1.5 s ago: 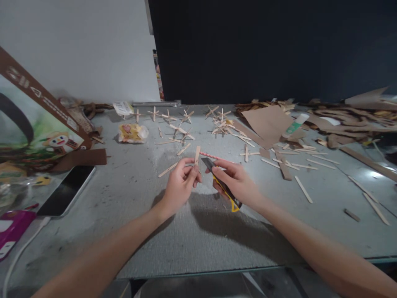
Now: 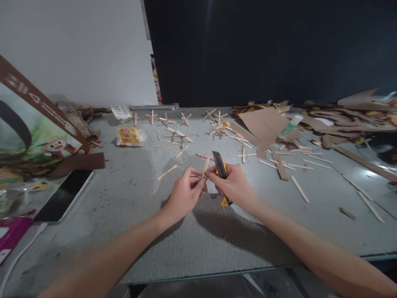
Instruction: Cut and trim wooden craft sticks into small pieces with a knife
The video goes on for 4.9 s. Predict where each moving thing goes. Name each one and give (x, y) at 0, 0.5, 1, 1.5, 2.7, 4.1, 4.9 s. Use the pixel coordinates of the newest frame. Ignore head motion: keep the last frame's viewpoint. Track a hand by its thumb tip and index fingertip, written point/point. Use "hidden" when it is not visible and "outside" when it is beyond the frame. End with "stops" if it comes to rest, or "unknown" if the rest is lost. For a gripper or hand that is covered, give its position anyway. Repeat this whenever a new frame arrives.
yellow and black utility knife: (222, 177) (222, 179) (223, 178) (217, 193) (217, 171) (217, 176) (214, 172)
wooden craft stick: (205, 171) (205, 171) (205, 170) (196, 165) (197, 160) (202, 166) (203, 165)
left hand: (209, 177)/(201, 180) (210, 177)/(201, 180) (208, 177)/(203, 177) (200, 172)/(196, 171) (198, 167)/(198, 172) (201, 171)/(203, 180) (204, 171)/(204, 179)
right hand: (204, 171)/(208, 178) (203, 173)/(209, 176) (202, 172)/(208, 175) (205, 176)/(206, 185) (214, 170)/(206, 169) (214, 173)/(199, 168) (216, 173)/(201, 162)

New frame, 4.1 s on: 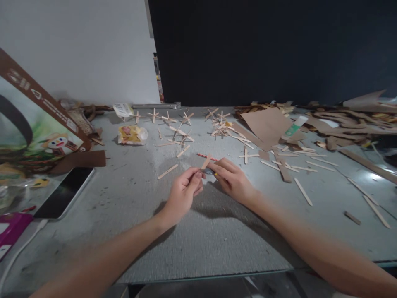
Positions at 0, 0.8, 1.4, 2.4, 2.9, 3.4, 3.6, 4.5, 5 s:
yellow and black utility knife: (218, 175) (216, 172) (218, 169) (225, 170) (226, 171) (221, 183) (219, 192) (219, 193) (224, 177)
wooden craft stick: (204, 166) (204, 165) (199, 162) (204, 167) (208, 168) (194, 164) (195, 164) (197, 163) (208, 172)
left hand: (203, 170)/(205, 180) (206, 170)/(206, 179) (199, 168)/(200, 178) (204, 173)/(205, 181) (207, 176)/(207, 182) (200, 169)/(199, 171) (200, 171)/(198, 172) (200, 171)/(199, 174) (209, 181)/(207, 187)
right hand: (216, 173)/(201, 167) (217, 172)/(203, 161) (217, 173)/(203, 158) (208, 168)/(212, 176) (208, 170)/(213, 177) (212, 169)/(209, 174) (207, 179)/(209, 190) (206, 180)/(208, 190) (207, 170)/(213, 176)

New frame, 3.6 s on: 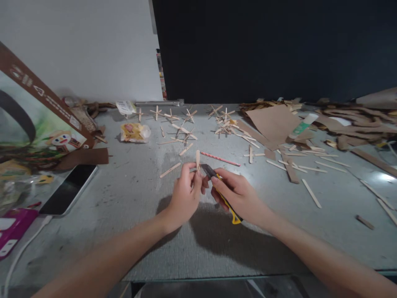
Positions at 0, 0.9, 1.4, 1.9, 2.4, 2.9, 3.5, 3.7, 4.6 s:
yellow and black utility knife: (222, 193) (222, 194) (228, 177) (226, 176) (223, 187) (222, 188) (215, 182) (224, 186) (232, 185)
wooden craft stick: (198, 163) (199, 162) (211, 172) (204, 176) (203, 179) stops
left hand: (203, 171)/(200, 171) (203, 171)/(202, 174) (211, 181)/(210, 187) (205, 186)/(205, 168) (211, 188)/(208, 177) (210, 190)/(209, 181) (211, 190)/(208, 182) (211, 190)/(208, 183) (210, 190)/(206, 173)
right hand: (210, 179)/(212, 190) (209, 180)/(211, 190) (210, 170)/(216, 176) (216, 173)/(217, 173) (221, 187)/(213, 188) (222, 188)/(216, 191) (223, 188)/(220, 193) (216, 187)/(222, 196) (218, 180)/(221, 186)

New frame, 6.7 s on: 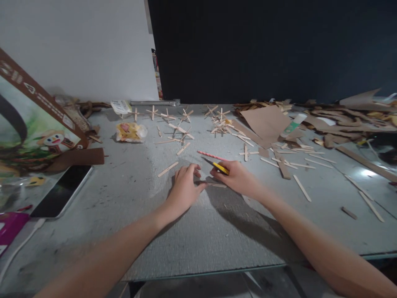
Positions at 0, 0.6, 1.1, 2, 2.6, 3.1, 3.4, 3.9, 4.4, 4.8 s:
yellow and black utility knife: (222, 170) (225, 169) (219, 177) (218, 181) (215, 191) (218, 196) (221, 187) (232, 174) (225, 169) (221, 171)
wooden craft stick: (215, 185) (205, 171) (191, 161) (197, 161) (199, 163) (199, 160) (201, 161) (212, 172) (209, 164) (209, 164)
left hand: (204, 184)/(202, 174) (202, 170)/(202, 169) (202, 164)/(199, 169) (202, 171)/(199, 170) (203, 173)/(202, 172) (206, 171)/(203, 169) (207, 171)/(204, 170) (215, 177)/(214, 180) (207, 170)/(207, 172) (206, 169)/(208, 172)
right hand: (211, 173)/(218, 178) (212, 178)/(217, 183) (212, 176)/(215, 181) (212, 181)/(206, 182) (208, 182)/(203, 181) (209, 178)/(207, 180) (215, 173)/(216, 179) (213, 166)/(217, 177) (221, 170)/(213, 167) (223, 173)/(208, 167)

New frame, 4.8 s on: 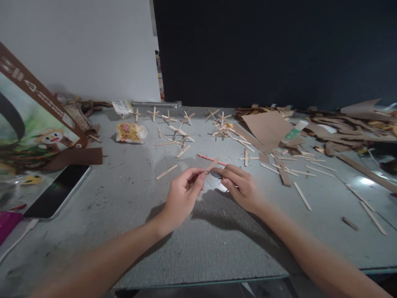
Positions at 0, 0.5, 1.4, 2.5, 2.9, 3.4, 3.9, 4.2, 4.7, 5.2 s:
yellow and black utility knife: (221, 176) (219, 178) (219, 178) (216, 175) (232, 169) (229, 175) (234, 164) (223, 189) (221, 192) (222, 198)
wooden craft stick: (208, 169) (208, 169) (210, 169) (206, 167) (209, 171) (214, 179) (208, 169) (201, 167) (203, 167) (205, 170)
left hand: (206, 174)/(208, 176) (209, 175)/(207, 186) (211, 176)/(209, 189) (210, 172)/(204, 182) (213, 178)/(210, 186) (218, 186)/(214, 192) (213, 177)/(207, 186) (208, 174)/(202, 180) (208, 175)/(203, 181) (204, 177)/(202, 184)
right hand: (222, 179)/(208, 172) (220, 180)/(207, 173) (220, 181)/(208, 173) (217, 177)/(209, 170) (219, 169)/(216, 173) (212, 179)/(217, 187) (228, 165)/(226, 165) (215, 180)/(220, 190) (212, 183)/(217, 195) (210, 184)/(217, 197)

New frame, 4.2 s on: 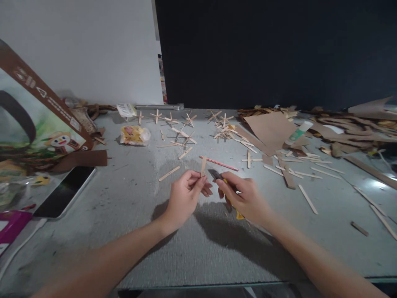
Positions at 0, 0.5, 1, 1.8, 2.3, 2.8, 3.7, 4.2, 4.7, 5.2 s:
yellow and black utility knife: (225, 191) (223, 194) (224, 200) (223, 213) (228, 212) (235, 188) (239, 183) (240, 182) (241, 182) (228, 194)
wooden craft stick: (203, 169) (204, 169) (207, 171) (205, 170) (205, 167) (212, 170) (216, 177) (216, 177) (217, 177) (202, 175)
left hand: (209, 175)/(204, 182) (210, 177)/(205, 183) (206, 179)/(204, 186) (203, 177)/(203, 185) (206, 172)/(205, 184) (211, 177)/(210, 181) (213, 180)/(211, 189) (213, 181)/(211, 189) (212, 180)/(210, 189) (217, 179)/(216, 180)
right hand: (217, 182)/(222, 192) (214, 185)/(219, 197) (212, 186)/(219, 199) (207, 184)/(209, 197) (212, 181)/(211, 193) (215, 176)/(218, 182) (222, 169)/(223, 179) (223, 168)/(220, 176) (223, 170)/(222, 175) (214, 176)/(216, 186)

